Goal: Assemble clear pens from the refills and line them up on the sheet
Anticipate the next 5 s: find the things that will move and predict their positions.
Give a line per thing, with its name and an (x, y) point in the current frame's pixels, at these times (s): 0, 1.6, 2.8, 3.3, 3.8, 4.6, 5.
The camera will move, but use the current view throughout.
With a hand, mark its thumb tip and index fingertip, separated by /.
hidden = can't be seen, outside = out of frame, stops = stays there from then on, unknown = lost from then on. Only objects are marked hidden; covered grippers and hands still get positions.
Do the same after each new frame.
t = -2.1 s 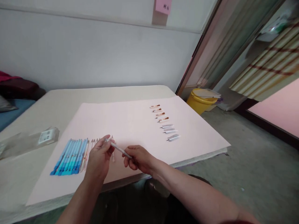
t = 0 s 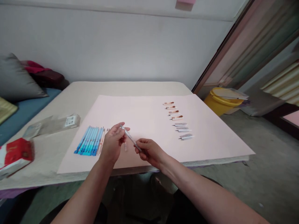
clear pen: (131, 139) (146, 135) (131, 137) stops
clear pen front barrel: (186, 135) (186, 135) (186, 135) (175, 134) (166, 134) (141, 134) (134, 136)
clear pen rear barrel: (187, 137) (187, 137) (187, 137) hidden hidden (143, 135) (138, 138)
left hand: (125, 129)/(125, 124) (114, 130)/(113, 128) (111, 131)/(109, 127) unknown
right hand: (136, 141)/(138, 146) (136, 143)/(138, 143) (142, 137)/(143, 136) (191, 137)/(187, 133) (171, 140)/(168, 138) (143, 139)/(144, 138) (137, 144)/(139, 142)

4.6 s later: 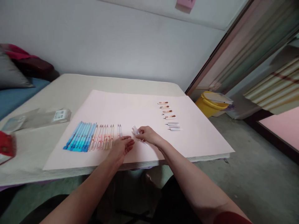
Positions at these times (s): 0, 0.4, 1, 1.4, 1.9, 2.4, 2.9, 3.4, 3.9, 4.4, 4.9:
clear pen front barrel: (135, 131) (128, 133) (126, 133) (123, 133) (116, 129) (118, 128) (124, 129) (117, 129) (113, 127) (114, 128) (118, 128)
pen refill: (178, 136) (178, 136) (178, 136) (178, 136) (132, 133) (128, 137) (129, 133) (125, 132) (121, 129) (123, 131) hidden
clear pen rear barrel: (136, 133) (131, 135) (141, 127) (143, 129) (146, 131) (146, 131) (146, 131) (146, 131) (132, 133) stops
left hand: (133, 138)/(131, 137) (131, 136)/(129, 135) (125, 134)/(125, 133) (123, 132)/(122, 132) (116, 128)/(115, 128) (120, 127)/(119, 128) (127, 131)/(126, 131) (121, 129)/(119, 130) (115, 126)/(112, 128) (117, 127)/(115, 128) (120, 128)/(119, 129)
right hand: (137, 136)/(138, 136) (131, 140)/(133, 138) (142, 132)/(142, 131) (148, 132)/(146, 131) (137, 139)/(136, 139) (135, 141)/(134, 141) (134, 137)/(134, 139) (149, 129)/(149, 128) (138, 137)/(138, 136) (137, 138)/(138, 138) (136, 137)/(135, 133)

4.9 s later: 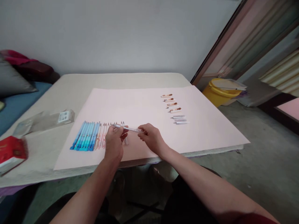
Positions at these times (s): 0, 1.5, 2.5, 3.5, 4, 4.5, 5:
clear pen rear barrel: (135, 129) (136, 134) (132, 134) (132, 139) (132, 139) (129, 135) (130, 139)
right hand: (139, 134)/(138, 130) (138, 130)/(137, 132) (134, 138)/(136, 141) (133, 135)/(132, 142) (133, 135)/(132, 141) (134, 140)/(128, 132) (133, 146)/(128, 135)

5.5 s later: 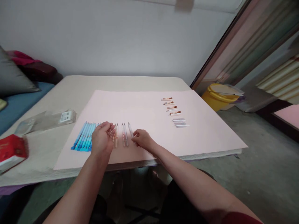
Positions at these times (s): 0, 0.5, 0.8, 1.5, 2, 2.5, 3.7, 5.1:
clear pen rear barrel: (133, 138) (126, 140) (126, 139) (128, 135) (128, 135) (128, 135) hidden hidden
clear pen front barrel: (180, 124) (180, 124) (180, 124) hidden hidden (144, 133) (122, 131) (124, 129)
pen refill: (180, 126) (180, 126) (180, 126) hidden hidden hidden (130, 128) (130, 133)
left hand: (112, 123)/(110, 123) (120, 127)/(117, 126) (130, 133)/(128, 131) (134, 137)/(133, 135) (136, 139)/(135, 137) (142, 140)/(141, 140) (122, 130)/(123, 128) (130, 128)/(130, 130)
right hand: (134, 140)/(133, 137) (128, 138)/(127, 138) (130, 136)/(129, 136) (185, 127)/(183, 125) (179, 130)/(177, 130) (147, 133)/(147, 132) (142, 133)/(142, 136) (140, 138)/(139, 138)

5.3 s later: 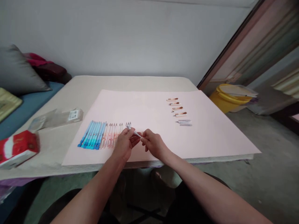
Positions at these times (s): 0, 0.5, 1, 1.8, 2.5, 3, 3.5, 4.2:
clear pen front barrel: (131, 129) (124, 128) (124, 128) (124, 128) (128, 128) stops
pen refill: (138, 134) (131, 132) (131, 131) (132, 132) hidden hidden hidden hidden
clear pen rear barrel: (185, 121) (185, 120) (186, 120) (144, 136) (140, 135) (140, 135) (138, 135) (138, 135)
left hand: (134, 129)/(134, 131) (127, 129)/(127, 128) (127, 129)/(128, 128) (126, 127)/(126, 128) (131, 128)/(132, 129) stops
right hand: (142, 139)/(142, 138) (177, 122)/(176, 122) (188, 124)/(188, 121) (149, 140)/(148, 138) (145, 139)/(146, 139) (144, 137)/(144, 141) (142, 136)/(142, 138) (140, 139)/(141, 137)

